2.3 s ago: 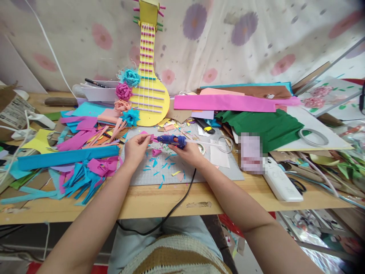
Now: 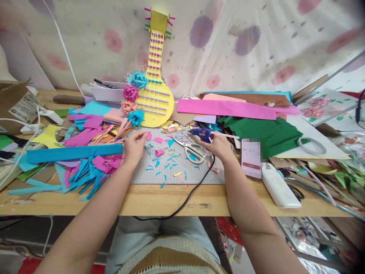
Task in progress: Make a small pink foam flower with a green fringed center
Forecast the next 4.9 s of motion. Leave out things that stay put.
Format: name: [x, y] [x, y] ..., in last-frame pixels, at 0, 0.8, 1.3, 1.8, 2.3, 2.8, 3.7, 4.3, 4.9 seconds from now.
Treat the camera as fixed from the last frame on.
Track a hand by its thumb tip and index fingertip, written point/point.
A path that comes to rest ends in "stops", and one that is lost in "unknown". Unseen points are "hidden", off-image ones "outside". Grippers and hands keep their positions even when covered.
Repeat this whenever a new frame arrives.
small pink foam petal: [149, 136] [150, 136] [158, 139] stops
small pink foam flower with green center: [159, 153] [159, 151] [169, 140] [170, 140] [173, 137] [169, 138] [165, 149] [171, 147] [170, 148]
left hand: [147, 134]/[147, 133] [149, 134]/[149, 133] [156, 138]/[157, 139] stops
right hand: [200, 141]/[208, 140] [162, 153]/[163, 151] [171, 143]/[172, 143] [173, 142]/[173, 143] [175, 139]/[175, 140] [172, 143]/[172, 141] [170, 148]/[168, 147] [174, 146]/[173, 145] [175, 145]/[173, 145]

